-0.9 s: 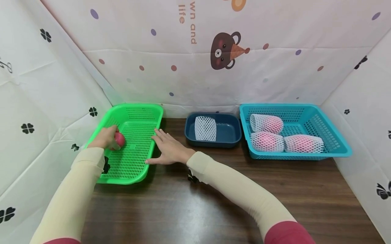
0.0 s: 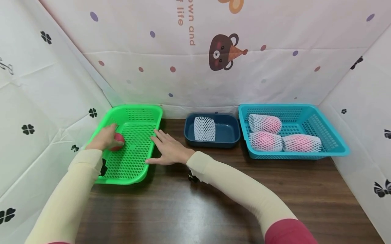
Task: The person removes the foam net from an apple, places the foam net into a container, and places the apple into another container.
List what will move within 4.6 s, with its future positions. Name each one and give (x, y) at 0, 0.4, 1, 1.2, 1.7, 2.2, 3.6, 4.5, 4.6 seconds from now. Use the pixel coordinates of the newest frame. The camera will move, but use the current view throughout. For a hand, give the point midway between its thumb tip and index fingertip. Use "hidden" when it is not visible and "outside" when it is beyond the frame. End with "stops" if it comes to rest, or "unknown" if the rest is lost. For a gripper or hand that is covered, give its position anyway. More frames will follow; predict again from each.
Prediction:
left hand: (119, 133) (126, 125) (139, 116) (143, 114) (156, 112) (166, 114) (208, 121) (234, 135) (236, 137)
right hand: (147, 149) (152, 146) (165, 137) (171, 133) unknown

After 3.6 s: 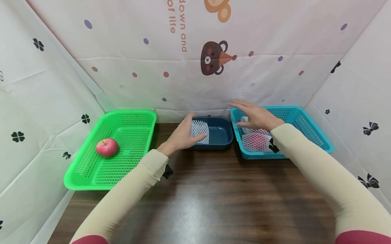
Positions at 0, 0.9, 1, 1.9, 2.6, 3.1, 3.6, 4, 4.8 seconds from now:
white foam net: (246, 125) (246, 125) (246, 125) (254, 123) stops
left hand: (201, 123) (227, 137) (229, 138) (238, 142) (242, 141) (244, 143) unknown
right hand: (234, 115) (251, 121) (252, 121) (260, 125) stops

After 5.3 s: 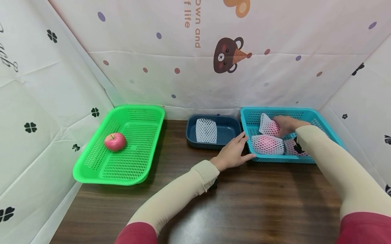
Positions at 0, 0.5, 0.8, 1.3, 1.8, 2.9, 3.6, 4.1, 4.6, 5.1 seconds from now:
red apple: (273, 127) (272, 128) (272, 127) (275, 125) (277, 121) (282, 123) (284, 126) (283, 129) (282, 132) (276, 133)
white foam net: (268, 125) (267, 126) (267, 126) (269, 124) (271, 119) (275, 123) (278, 125) (276, 127) (274, 130) (268, 132)
right hand: (276, 129) (275, 130) (275, 130) (278, 127) (280, 121) (281, 123) (286, 126) (285, 129) (282, 132) (276, 134)

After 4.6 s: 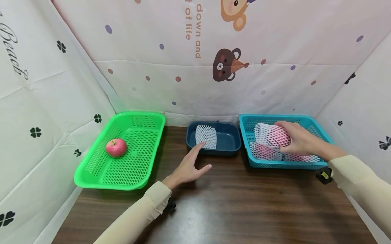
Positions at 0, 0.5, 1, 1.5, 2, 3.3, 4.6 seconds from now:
red apple: (279, 137) (274, 138) (261, 145) (253, 147) (240, 151) (216, 163) (209, 170)
white foam net: (271, 136) (266, 137) (254, 144) (246, 146) (233, 150) (210, 163) (203, 169)
left hand: (210, 154) (207, 155) (203, 155) (200, 154) (199, 153) (193, 156) (188, 156)
right hand: (279, 137) (273, 139) (261, 145) (253, 147) (239, 151) (216, 163) (208, 169)

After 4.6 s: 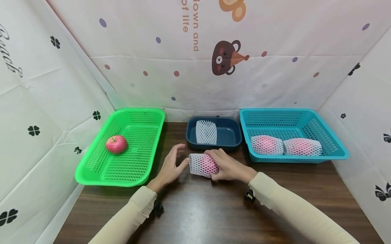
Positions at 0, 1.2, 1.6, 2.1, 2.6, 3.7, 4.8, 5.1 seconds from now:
white foam net: (203, 165) (204, 164) (205, 164) (206, 164) (209, 164) (214, 167) (212, 164) (209, 164)
left hand: (188, 153) (188, 155) (189, 161) (194, 163) (203, 164) (212, 167) (206, 163) (201, 165)
right hand: (208, 165) (209, 165) (212, 163) (218, 161) (221, 162) (225, 163) (220, 163) (216, 164)

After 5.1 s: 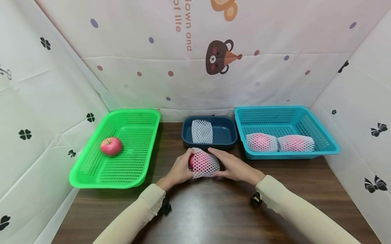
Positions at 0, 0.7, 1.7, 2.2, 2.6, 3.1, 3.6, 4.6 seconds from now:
red apple: (199, 163) (193, 164) (188, 163) stops
white foam net: (205, 163) (201, 164) (197, 161) (200, 158) (204, 153) (209, 137) (211, 127) (214, 119)
left hand: (197, 164) (192, 164) (189, 165) stops
right hand: (212, 163) (204, 164) (206, 159) (209, 153) (214, 147) (219, 133) (220, 123) (219, 120)

